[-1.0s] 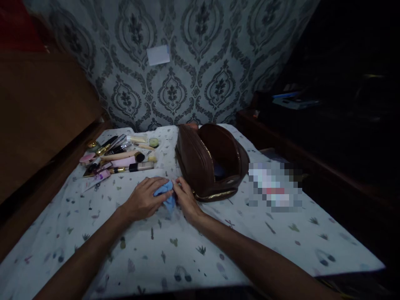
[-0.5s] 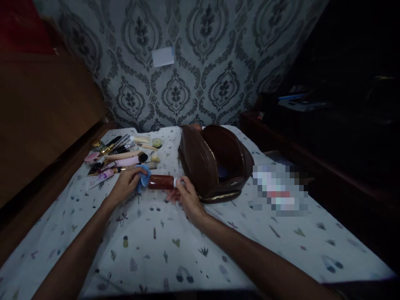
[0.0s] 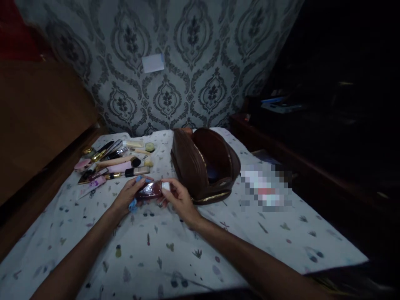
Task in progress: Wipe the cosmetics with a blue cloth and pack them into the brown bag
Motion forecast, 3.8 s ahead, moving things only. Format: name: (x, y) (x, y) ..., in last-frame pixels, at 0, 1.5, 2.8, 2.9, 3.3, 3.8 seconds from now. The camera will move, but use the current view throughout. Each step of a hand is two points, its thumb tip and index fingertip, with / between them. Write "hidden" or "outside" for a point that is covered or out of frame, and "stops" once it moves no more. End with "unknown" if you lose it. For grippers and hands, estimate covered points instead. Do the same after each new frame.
amber bottle with white cap: (154, 189) (208, 134) (197, 146) (196, 146) (197, 147) hidden
left hand: (148, 177)/(151, 181) (193, 141)/(193, 140) unknown
right hand: (161, 189)/(160, 183) (210, 133)/(206, 128) (201, 138)/(194, 134) (201, 139)/(193, 135) (203, 139)/(194, 135) (199, 135)/(195, 135)

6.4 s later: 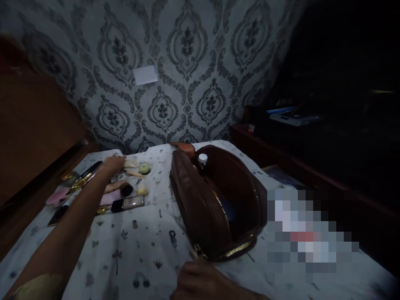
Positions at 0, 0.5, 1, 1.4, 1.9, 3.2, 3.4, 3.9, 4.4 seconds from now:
blue cloth: hidden hidden (122, 264) (120, 240) (138, 245) (124, 236) (120, 231) (147, 251) (130, 243)
cream tube with white cap: (130, 163) (127, 161) (133, 230) (139, 247) (145, 250) (136, 255) (132, 256) (154, 244) (147, 243)
left hand: (125, 165)/(125, 161) (121, 169)/(120, 166) (128, 228)/(130, 244) (129, 236)/(126, 227) (141, 243)/(147, 237) (124, 236)/(128, 232) (121, 228)/(123, 226) (143, 262)/(151, 241) (127, 251)/(136, 232)
right hand: outside (160, 265)/(145, 260) (136, 262)/(137, 229) (137, 259)/(145, 235) (145, 261)/(146, 238) (149, 266)/(140, 258) (149, 265)/(143, 252) (153, 251)/(152, 237) (150, 255)/(151, 239)

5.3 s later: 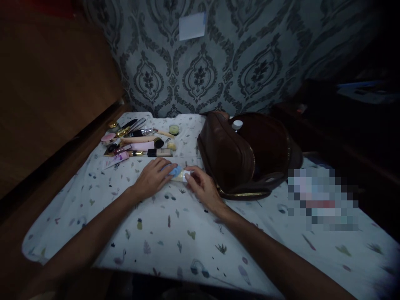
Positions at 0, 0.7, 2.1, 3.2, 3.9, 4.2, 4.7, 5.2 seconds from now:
blue cloth: (176, 171) (182, 176) (179, 174) (169, 186) (168, 188) (162, 185) (165, 181) (166, 182)
cream tube with white cap: (182, 176) (188, 175) (193, 168) (187, 188) (184, 185) (183, 184) (185, 182) (186, 191)
left hand: (174, 176)/(178, 167) (179, 182)/(184, 168) (180, 183)/(185, 165) (178, 182)/(182, 174) (174, 173)/(174, 177) (173, 172)/(173, 172) (178, 181)/(177, 174) (176, 182)/(181, 175)
right hand: (185, 175)/(183, 172) (184, 179)/(184, 171) (186, 171)/(191, 171) (181, 186)/(177, 194) (178, 192)/(176, 185) (176, 192)/(174, 178) (179, 188)/(178, 176) (176, 191)/(175, 193)

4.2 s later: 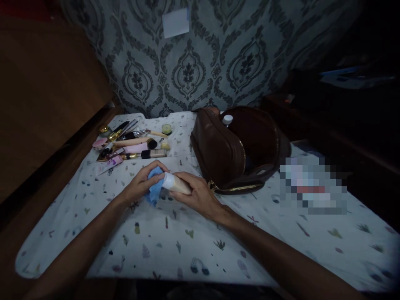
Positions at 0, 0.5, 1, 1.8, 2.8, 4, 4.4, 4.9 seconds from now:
blue cloth: (155, 187) (158, 183) (158, 183) (163, 182) (207, 160) (194, 179) stops
cream tube with white cap: (177, 184) (178, 182) (179, 191) (183, 177) (280, 107) (246, 128) stops
left hand: (165, 173)/(166, 173) (171, 182)/(170, 175) (168, 183)/(174, 175) (173, 191)/(175, 169) (218, 147)/(209, 150) (202, 169)/(197, 171) (203, 169)/(198, 172) (205, 170)/(199, 173)
right hand: (170, 193)/(168, 179) (173, 188)/(171, 176) (169, 192)/(169, 194) (182, 175)/(180, 158) (279, 111)/(273, 101) (254, 112)/(239, 113) (253, 118)/(241, 119) (246, 117)/(234, 119)

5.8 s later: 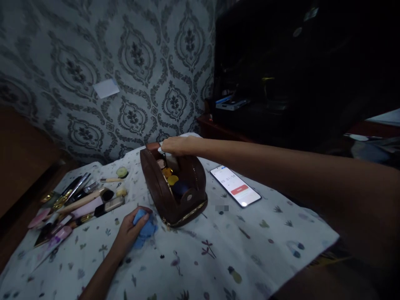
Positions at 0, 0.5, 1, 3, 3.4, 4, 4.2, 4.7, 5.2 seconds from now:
blue cloth: (144, 227) (143, 228) (142, 229) (142, 226) (126, 209) (87, 188) (90, 188) (69, 211) (112, 242)
black bottle with silver cap: (85, 192) (85, 192) (85, 192) (85, 192) (85, 192) (84, 195) (84, 196) (83, 200) (128, 240)
left hand: (149, 213)/(151, 216) (148, 214)/(150, 217) (148, 214)/(151, 218) (146, 215)/(150, 217) (133, 206)/(134, 208) (91, 189)/(89, 186) (92, 188)/(90, 184) (71, 193)/(72, 201) (112, 222)/(118, 213)
right hand: (169, 152)/(166, 155) (167, 154)/(166, 157) (164, 158)/(164, 159) (125, 160)/(128, 166) (101, 242)/(118, 248) (113, 240)/(127, 247) (114, 240)/(127, 247) (110, 240)/(115, 224) (116, 244)/(127, 247)

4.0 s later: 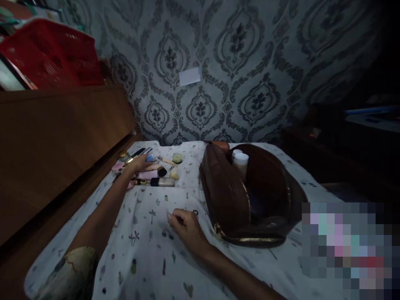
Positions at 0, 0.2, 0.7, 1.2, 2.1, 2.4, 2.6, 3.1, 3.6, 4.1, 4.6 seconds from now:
blue cloth: (150, 159) (152, 160) (144, 172) (172, 217) (164, 223) (160, 218) (163, 227) (164, 233) (164, 236) (168, 233) (166, 229)
black bottle with silver cap: (150, 164) (151, 165) (153, 169) (186, 225) (184, 225) (186, 217) (186, 220) (182, 222) (182, 223) (183, 222) (180, 218)
left hand: (153, 162)/(152, 158) (154, 161)/(153, 157) (149, 159)/(147, 166) (179, 201)/(179, 195) (172, 198)/(167, 213) (167, 198)/(170, 195) (173, 214)/(180, 198) (175, 224)/(183, 210) (175, 230)/(184, 212) (180, 223)/(181, 210) (177, 220)/(181, 209)
right hand: (169, 214)/(178, 228) (170, 215)/(178, 228) (170, 213)/(173, 202) (181, 223)/(181, 229) (181, 235)/(182, 218) (183, 228)/(185, 220) (181, 229)/(184, 226) (180, 233)/(181, 232) (179, 235)/(182, 233) (178, 238)/(183, 219) (178, 237)/(188, 224)

